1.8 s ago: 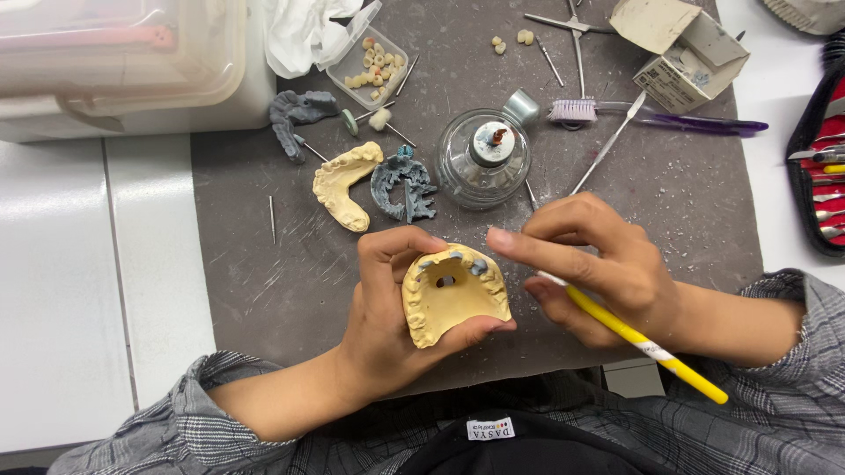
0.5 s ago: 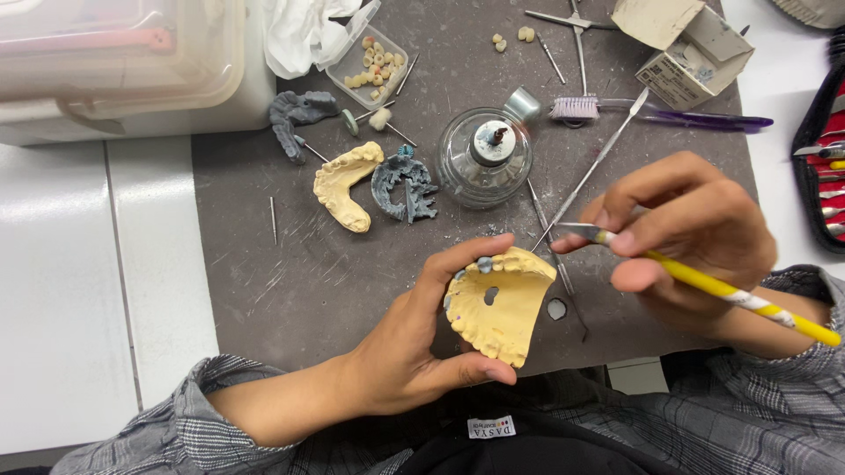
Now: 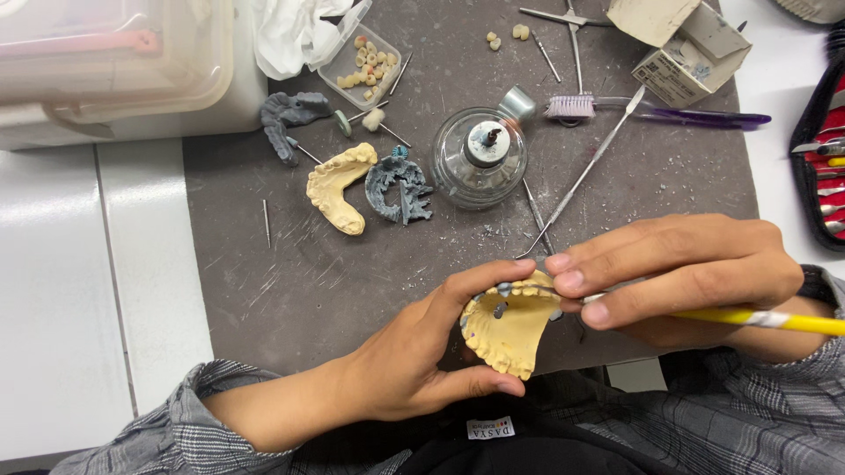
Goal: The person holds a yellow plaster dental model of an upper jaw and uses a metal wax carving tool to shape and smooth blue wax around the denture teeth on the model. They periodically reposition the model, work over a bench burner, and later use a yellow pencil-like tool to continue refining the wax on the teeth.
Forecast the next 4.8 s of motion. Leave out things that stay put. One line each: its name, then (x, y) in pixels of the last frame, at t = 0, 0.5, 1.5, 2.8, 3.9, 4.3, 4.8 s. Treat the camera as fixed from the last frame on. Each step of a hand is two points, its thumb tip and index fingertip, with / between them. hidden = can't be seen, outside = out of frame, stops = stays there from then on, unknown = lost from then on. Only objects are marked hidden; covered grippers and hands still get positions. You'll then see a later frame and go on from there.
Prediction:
yellow plaster upper-jaw model with blue wax teeth: (510, 325) (506, 295) (514, 278) (514, 277) (511, 278) stops
yellow-handled craft knife: (700, 313) (673, 374) (610, 352) (617, 350) (622, 343) (623, 343) (613, 345)
left hand: (514, 395)/(507, 270) (519, 359)/(498, 243) (507, 332)/(505, 234) (508, 325)/(506, 229) (505, 328)/(507, 226) stops
right hand: (588, 318)/(598, 293) (546, 347)/(580, 324) (540, 327)/(558, 308) (541, 322)/(553, 303) (542, 321)/(553, 298) (545, 322)/(565, 304) (538, 324)/(547, 302)

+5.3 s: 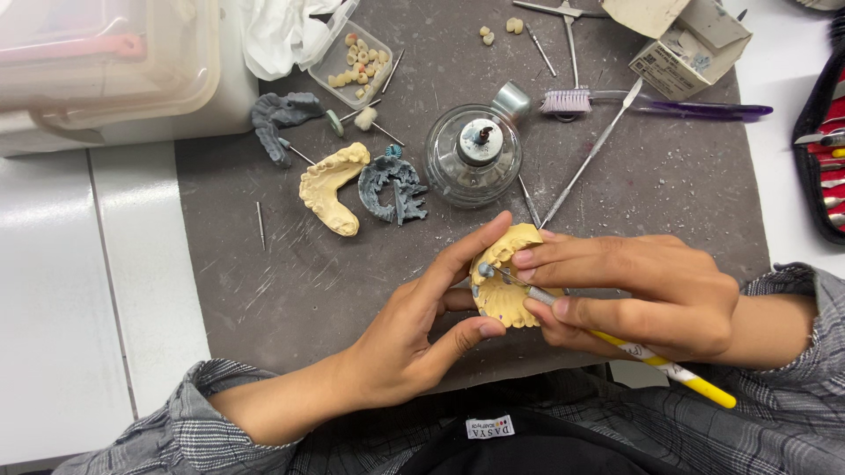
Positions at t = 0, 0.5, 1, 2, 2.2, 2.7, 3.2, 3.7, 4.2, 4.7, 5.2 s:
yellow plaster upper-jaw model with blue wax teeth: (504, 276) (505, 275) (503, 273) (504, 277) (503, 276) (501, 270) (497, 271) (491, 268) (489, 250) (484, 249) (496, 269)
yellow-handled craft knife: (615, 340) (616, 341) (616, 337) (611, 349) (610, 348) (603, 341) (612, 346) (606, 347) (612, 335) (598, 340) (616, 333)
left hand: (497, 329)/(499, 219) (499, 329)/(500, 219) (496, 328)/(498, 220) (500, 333)/(501, 221) (499, 331)/(499, 219) (499, 325)/(490, 217) (492, 325)/(485, 222) (482, 320)/(482, 226) (469, 298)/(477, 213) (465, 298)/(475, 219) (478, 310)/(486, 207)
right hand: (536, 319)/(548, 296) (535, 322)/(549, 299) (538, 322)/(548, 298) (539, 337)/(546, 313) (536, 334)/(547, 311) (533, 325)/(540, 301) (530, 327)/(551, 311) (527, 328)/(533, 307) (525, 311)/(542, 304) (512, 307)/(526, 299) (530, 306)/(557, 299)

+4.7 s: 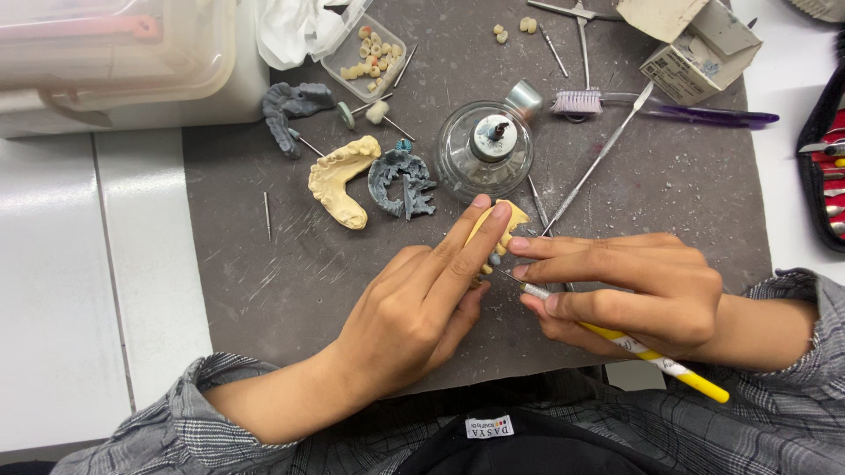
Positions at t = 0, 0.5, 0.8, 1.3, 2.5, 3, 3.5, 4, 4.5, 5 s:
yellow plaster upper-jaw model with blue wax teeth: (499, 243) (511, 263) (512, 265) (508, 276) (482, 300) (491, 289) (487, 292) stops
yellow-handled craft knife: (613, 335) (630, 329) (618, 330) (670, 305) (709, 233) (681, 231) (635, 247) (613, 286) (607, 293) (600, 294)
left hand: (477, 293)/(493, 212) (491, 304)/(503, 201) (500, 305)/(510, 202) (468, 270)/(508, 220) (483, 279)/(498, 253) (499, 340)/(509, 244) (479, 336)/(486, 255) (482, 335)/(481, 257) stops
right hand: (526, 301)/(542, 293) (543, 301)/(572, 294) (539, 309)/(554, 291) (576, 272)/(592, 248) (555, 259)/(585, 227) (555, 251)/(568, 235) (530, 273)/(535, 257) (518, 286)/(505, 270) (511, 281)/(505, 271) (509, 282)/(501, 271)

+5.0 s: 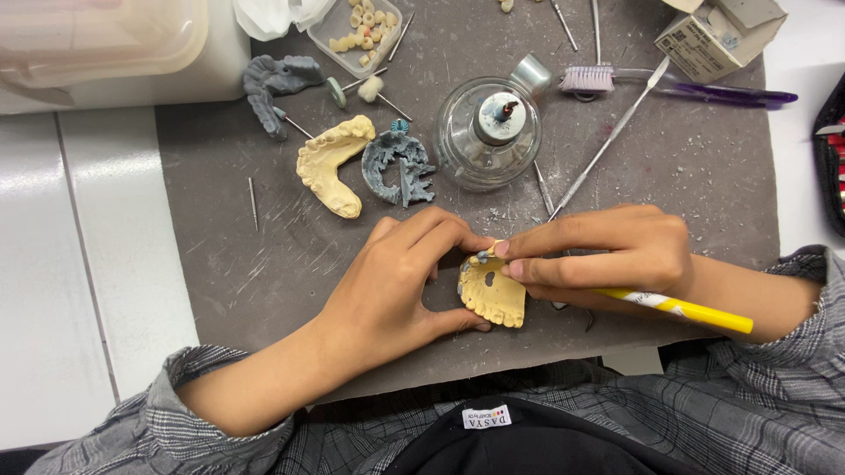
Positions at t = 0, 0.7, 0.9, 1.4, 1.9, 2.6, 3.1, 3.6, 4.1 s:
yellow plaster upper-jaw model with blue wax teeth: (491, 286) (495, 286) (496, 289) (471, 280) (457, 275) (456, 306) (454, 307) (475, 305) (495, 296)
yellow-handled craft knife: (621, 294) (654, 260) (660, 224) (633, 210) (705, 186) (600, 173) (613, 156) stops
metal wax carving tool: (605, 148) (605, 148) (605, 148) (605, 148) (605, 148) (605, 156) (752, 144) (689, 208) (685, 264)
left hand: (486, 335)/(486, 251) (489, 355)/(489, 242) (509, 355)/(487, 239) (489, 323)/(485, 234) (481, 326)/(478, 240) (455, 269)/(450, 261) (439, 273)/(441, 263) (453, 349)/(488, 262) (481, 341)/(486, 250)
right hand: (520, 279)/(513, 268) (529, 266)/(544, 250) (535, 248)/(553, 235) (530, 258)/(530, 239) (562, 245)/(599, 228) (592, 204)/(577, 185) (796, 107)/(755, 119) (600, 272)/(575, 259) (544, 291)/(568, 267)

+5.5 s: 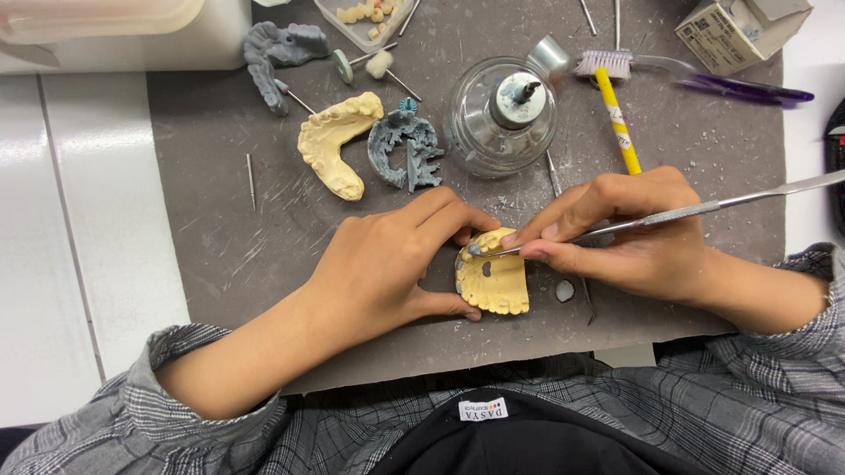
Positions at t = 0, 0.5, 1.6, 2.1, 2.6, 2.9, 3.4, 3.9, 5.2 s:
yellow-handled craft knife: (625, 140) (625, 140) (625, 140) (625, 140) (625, 140) (625, 140) (625, 140) (625, 140) (706, 191)
metal wax carving tool: (673, 214) (668, 213) (661, 207) (665, 209) (666, 209) (667, 213) (668, 213) (756, 193) (589, 147)
left hand: (475, 318)/(487, 232) (473, 316)/(485, 229) (471, 311)/(483, 229) (476, 312)/(484, 229) (478, 312)/(486, 229) (480, 313)/(485, 229) (478, 313)/(486, 232) (494, 305)/(491, 231) (482, 259)/(491, 239)
right hand: (539, 248)/(569, 235) (535, 246)/(561, 233) (532, 242)/(559, 234) (538, 240)/(566, 230) (538, 240)/(567, 232) (540, 241)/(568, 231) (541, 241)/(569, 231) (634, 241)/(669, 219) (609, 261)/(640, 240)

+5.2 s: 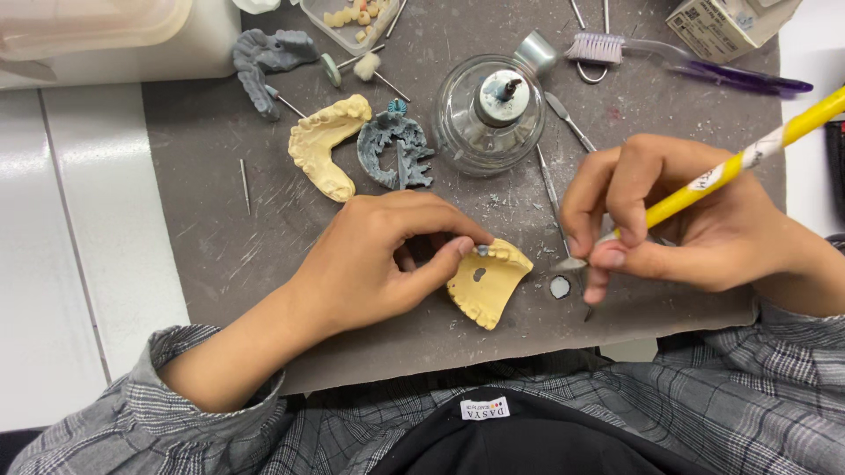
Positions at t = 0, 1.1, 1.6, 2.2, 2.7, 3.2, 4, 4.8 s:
yellow plaster upper-jaw model with blue wax teeth: (487, 281) (485, 280) (474, 278) (471, 269) stops
yellow-handled craft knife: (706, 182) (637, 159) (637, 189) (642, 197) stops
left hand: (472, 259)/(482, 238) (475, 326)/(485, 227) (476, 316)/(481, 237) (474, 306)/(502, 224) (474, 304)/(511, 217) stops
right hand: (605, 259)/(638, 236) (537, 216)/(554, 196) (534, 250)/(560, 230) (534, 251)/(562, 238) (539, 254)/(565, 241) (539, 252)/(563, 242) (538, 251)/(567, 241) (538, 252)/(571, 240)

